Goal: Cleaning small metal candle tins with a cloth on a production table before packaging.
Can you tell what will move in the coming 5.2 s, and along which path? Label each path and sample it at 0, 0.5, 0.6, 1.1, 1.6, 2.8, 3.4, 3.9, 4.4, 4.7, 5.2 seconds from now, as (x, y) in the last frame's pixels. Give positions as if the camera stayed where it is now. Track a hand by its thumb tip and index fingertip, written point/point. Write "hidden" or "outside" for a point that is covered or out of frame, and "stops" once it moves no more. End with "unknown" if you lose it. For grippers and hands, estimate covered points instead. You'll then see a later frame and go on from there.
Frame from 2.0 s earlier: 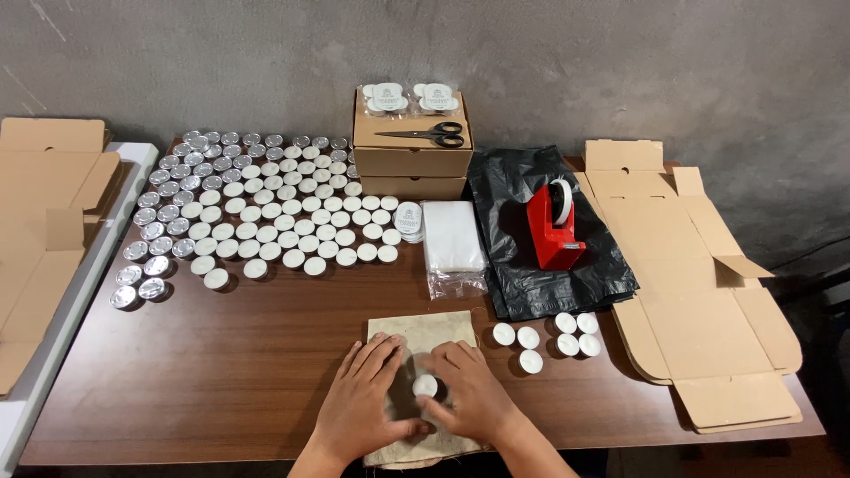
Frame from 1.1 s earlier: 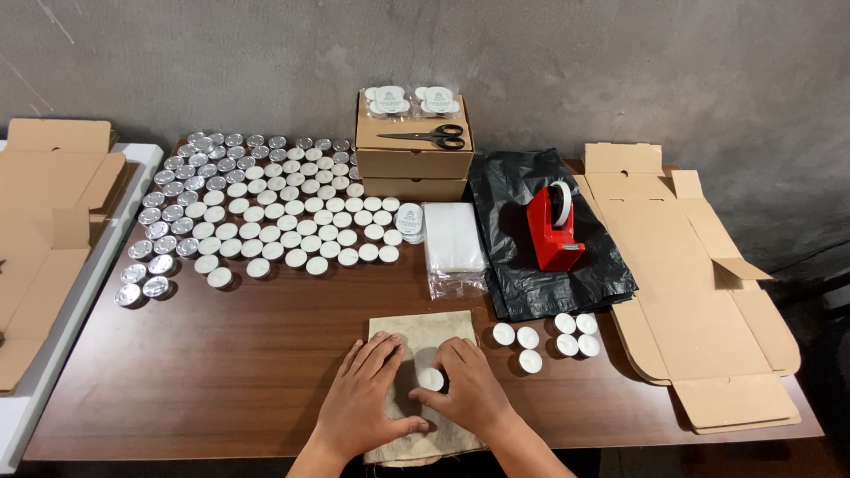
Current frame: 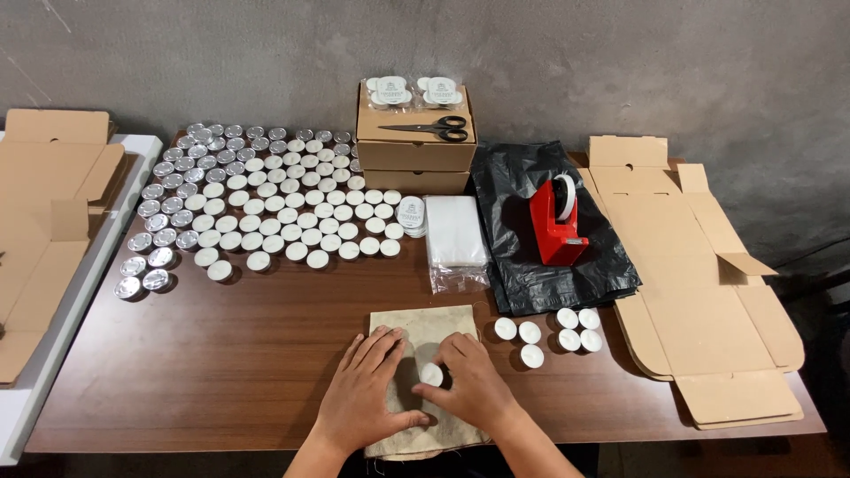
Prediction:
right hand: (414, 390)/(437, 368) (402, 404)/(423, 347) (421, 390)/(412, 366) (413, 391)/(432, 363) (417, 391)/(412, 355) (418, 390)/(422, 361) (422, 393)/(416, 355) (417, 385)/(435, 362) (408, 393)/(426, 349) (414, 386)/(435, 360) (420, 382)/(417, 351)

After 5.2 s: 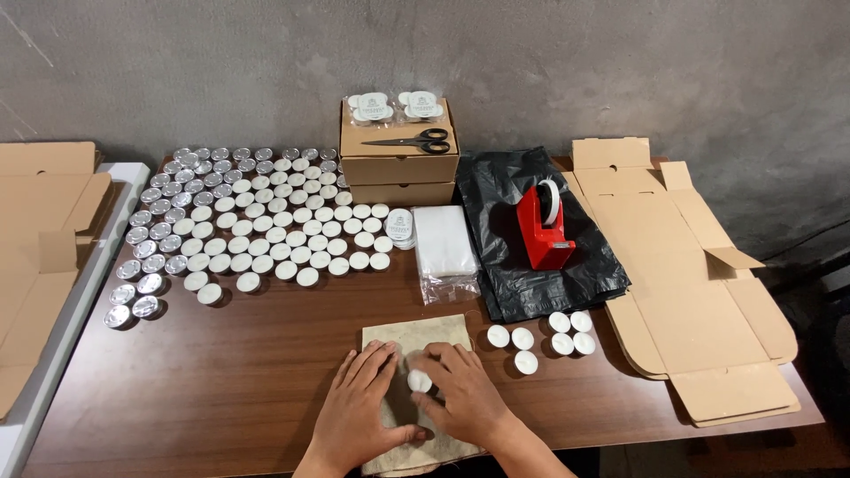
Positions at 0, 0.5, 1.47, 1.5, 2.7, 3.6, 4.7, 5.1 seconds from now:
white tealight candle in metal tin: (420, 381) (423, 386) (426, 383) (426, 382) (426, 382) (423, 380) (497, 361) (497, 359)
right hand: (415, 394)/(411, 364) (413, 402)/(417, 375) (416, 399)/(413, 367) (417, 397)/(415, 370) (410, 395)/(434, 371) (418, 392)/(415, 367) (496, 379)/(490, 367) (457, 405)/(453, 372)

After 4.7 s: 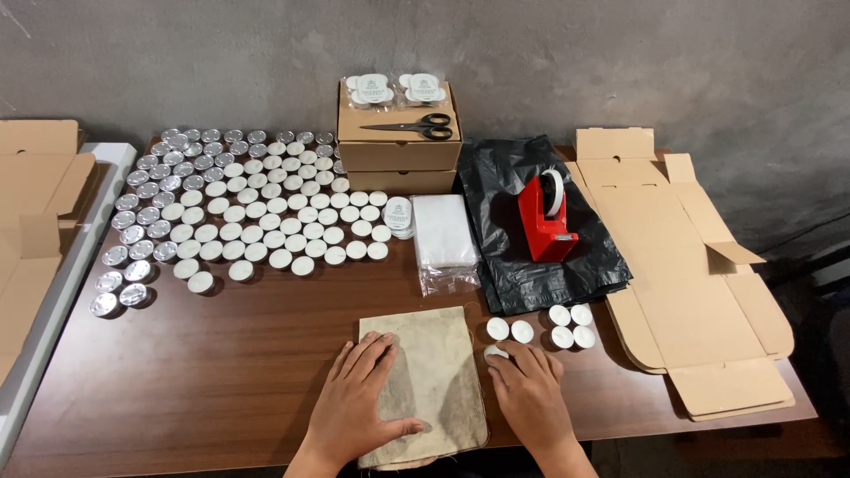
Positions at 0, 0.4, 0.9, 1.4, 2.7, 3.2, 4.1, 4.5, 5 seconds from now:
white tealight candle in metal tin: (301, 266) (301, 266) (301, 266) (309, 287) hidden (407, 359) (401, 363) (400, 382) (404, 384)
left hand: (427, 426)/(397, 344) (425, 417)/(395, 343) (335, 327)/(338, 301) (313, 300)/(313, 292) (415, 413)/(387, 328) (420, 417)/(386, 329) (421, 419)/(388, 329) (393, 410)/(385, 329) (414, 414)/(387, 330)
right hand: (494, 372)/(489, 360) (455, 398)/(451, 365) (423, 435)/(422, 381) (423, 434)/(424, 383) (416, 375)/(397, 359) (395, 385)/(394, 335) (394, 378)/(393, 347) (403, 397)/(394, 374) (407, 406)/(395, 385)

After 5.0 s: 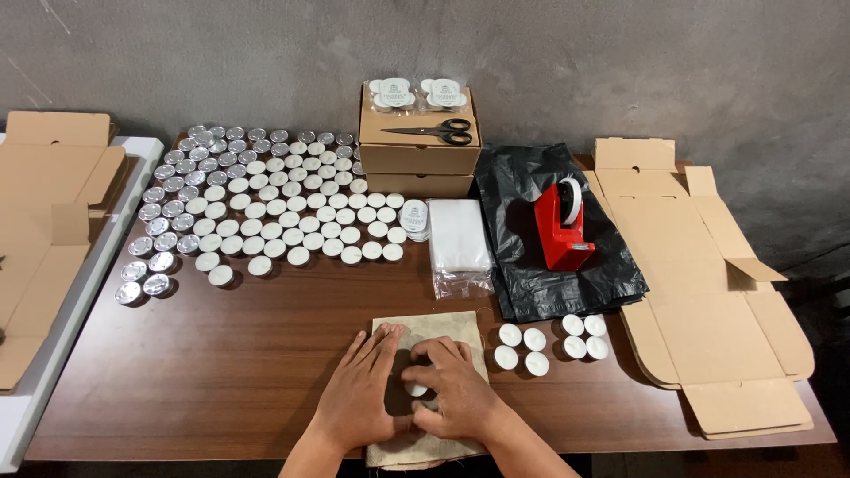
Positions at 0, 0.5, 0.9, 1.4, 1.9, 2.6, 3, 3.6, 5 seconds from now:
white tealight candle in metal tin: (416, 385) (425, 378) (430, 368) (430, 360) (425, 358) (422, 368) (424, 370) (430, 373) (427, 354)
right hand: (417, 407)/(406, 386) (411, 387)/(408, 362) (416, 378)/(419, 351) (422, 372)/(419, 346) (428, 375)/(412, 344) (435, 391)/(408, 359) (421, 387)/(409, 360) (416, 379)/(418, 353) (421, 361)/(420, 334)

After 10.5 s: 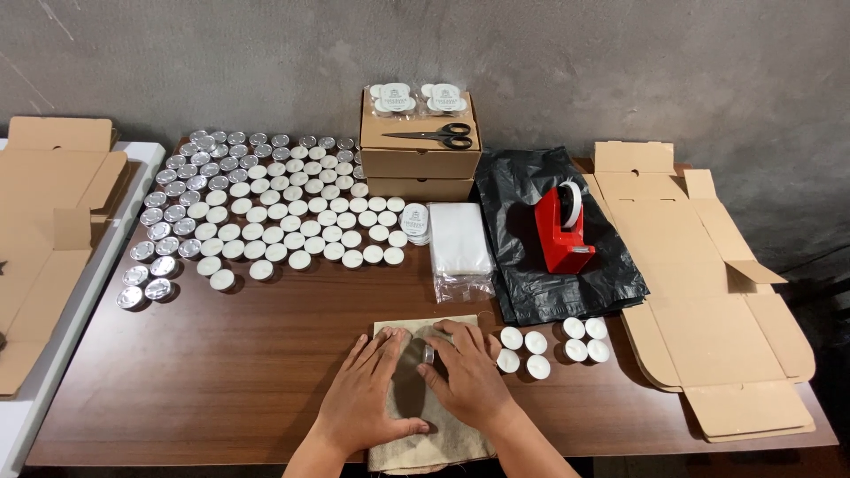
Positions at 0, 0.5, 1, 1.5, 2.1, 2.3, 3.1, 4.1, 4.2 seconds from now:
right hand: (421, 365)/(426, 338) (427, 350)/(428, 347) (420, 367)/(424, 341) (421, 362)/(426, 346) (420, 372)/(427, 347) (420, 366)/(425, 346) (427, 357)/(432, 356) (424, 360)/(430, 345) (424, 365)/(428, 340)

